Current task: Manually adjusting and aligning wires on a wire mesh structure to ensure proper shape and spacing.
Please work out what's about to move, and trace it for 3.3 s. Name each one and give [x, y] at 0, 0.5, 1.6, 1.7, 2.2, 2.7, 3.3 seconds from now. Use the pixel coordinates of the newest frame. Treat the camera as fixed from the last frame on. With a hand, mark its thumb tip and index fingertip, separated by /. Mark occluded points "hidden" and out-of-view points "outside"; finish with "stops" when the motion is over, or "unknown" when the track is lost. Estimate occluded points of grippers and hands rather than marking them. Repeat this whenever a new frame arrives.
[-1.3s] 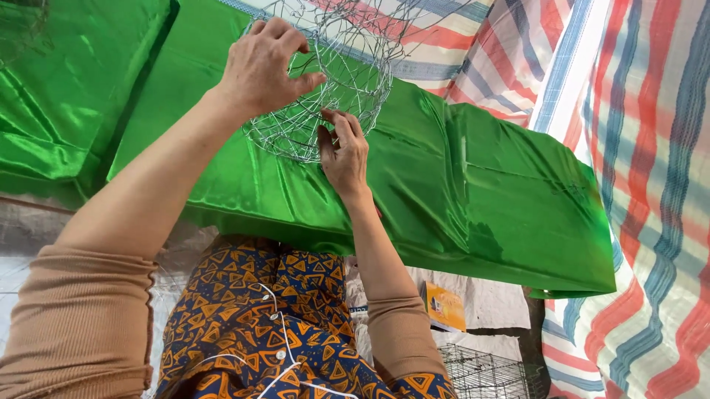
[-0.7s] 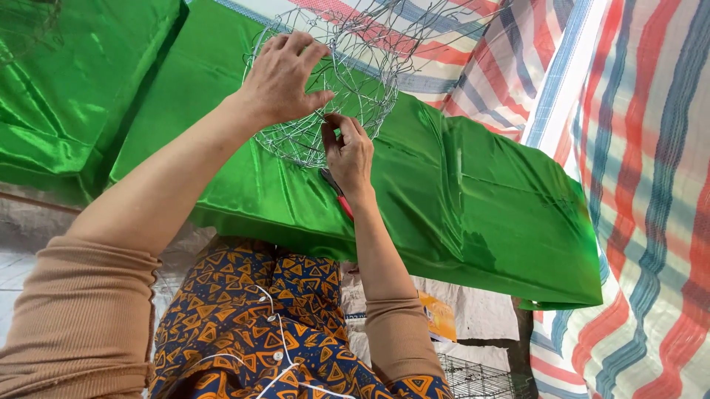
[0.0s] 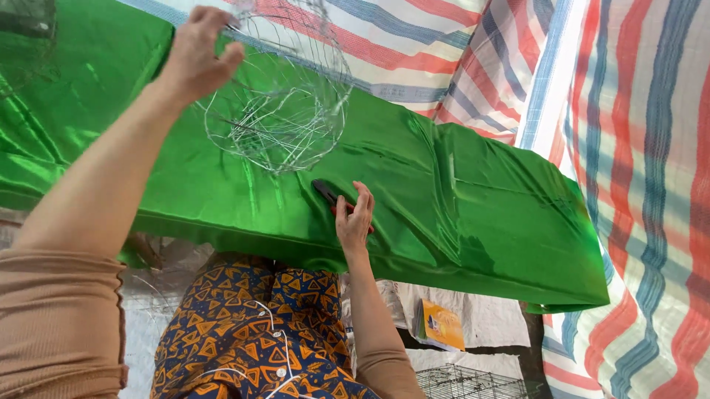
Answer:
silver wire mesh basket frame: [280, 91] [247, 72] [329, 144] [326, 144] [323, 147] [320, 144] [315, 133]
left hand: [235, 47]/[239, 27] [166, 25]/[172, 15] [291, 95]/[294, 76] [288, 95]/[292, 78] [285, 103]/[290, 86] [295, 101]/[294, 92] [294, 104]/[294, 74]
right hand: [341, 198]/[354, 183] [333, 203]/[337, 192] [359, 147]/[387, 118] [357, 146]/[384, 117] [354, 152]/[373, 122] [356, 158]/[376, 127] [355, 155]/[368, 129]

